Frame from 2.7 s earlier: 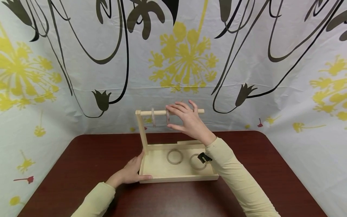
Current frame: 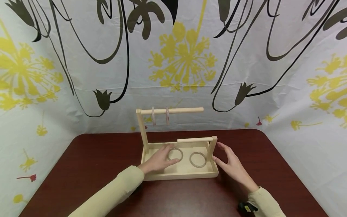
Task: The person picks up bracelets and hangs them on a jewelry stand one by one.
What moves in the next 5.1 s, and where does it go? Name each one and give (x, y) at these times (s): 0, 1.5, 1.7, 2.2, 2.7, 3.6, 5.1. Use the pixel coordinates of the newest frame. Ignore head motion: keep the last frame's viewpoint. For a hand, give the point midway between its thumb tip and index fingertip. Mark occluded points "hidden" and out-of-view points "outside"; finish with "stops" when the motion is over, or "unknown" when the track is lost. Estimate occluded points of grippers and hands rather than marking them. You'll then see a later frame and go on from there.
pale translucent bangle bracelet: (175, 155) (180, 157) (180, 157) (171, 161) (170, 162) (165, 155) (176, 145)
left hand: (180, 152) (182, 155) (182, 155) (174, 160) (174, 163) (170, 155) (181, 144)

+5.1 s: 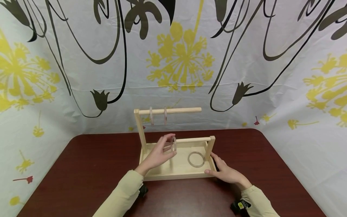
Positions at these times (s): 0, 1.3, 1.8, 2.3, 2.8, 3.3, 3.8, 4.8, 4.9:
pale translucent bangle bracelet: (174, 145) (190, 143) (196, 143) (201, 143) stops
left hand: (179, 144) (194, 142) (201, 142) (206, 142) (206, 143) (205, 140) (196, 137) (188, 147) (188, 150)

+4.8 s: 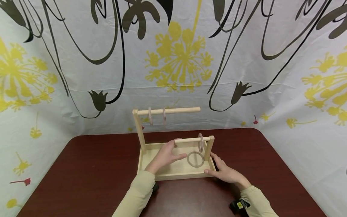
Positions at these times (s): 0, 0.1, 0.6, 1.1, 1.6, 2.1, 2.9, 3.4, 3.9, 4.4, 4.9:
pale translucent bangle bracelet: (196, 159) (196, 159) (196, 159) (196, 159) (193, 159) (181, 158) (169, 160) (169, 159) (169, 159) (169, 157) (168, 155)
left hand: (187, 147) (188, 150) (195, 158) (196, 166) (192, 167) (179, 166) (171, 158) (176, 158) (174, 159) (175, 157) (174, 155)

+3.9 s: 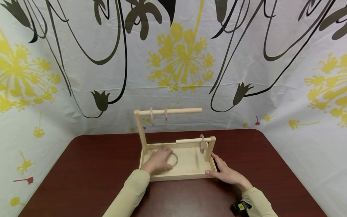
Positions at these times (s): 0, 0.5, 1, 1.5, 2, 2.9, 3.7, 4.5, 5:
pale translucent bangle bracelet: (170, 159) (170, 158) (169, 155) (168, 152) (164, 148) (176, 143) (186, 144) (189, 144) (189, 144)
left hand: (175, 160) (176, 157) (175, 155) (174, 153) (171, 147) (180, 142) (190, 142) stops

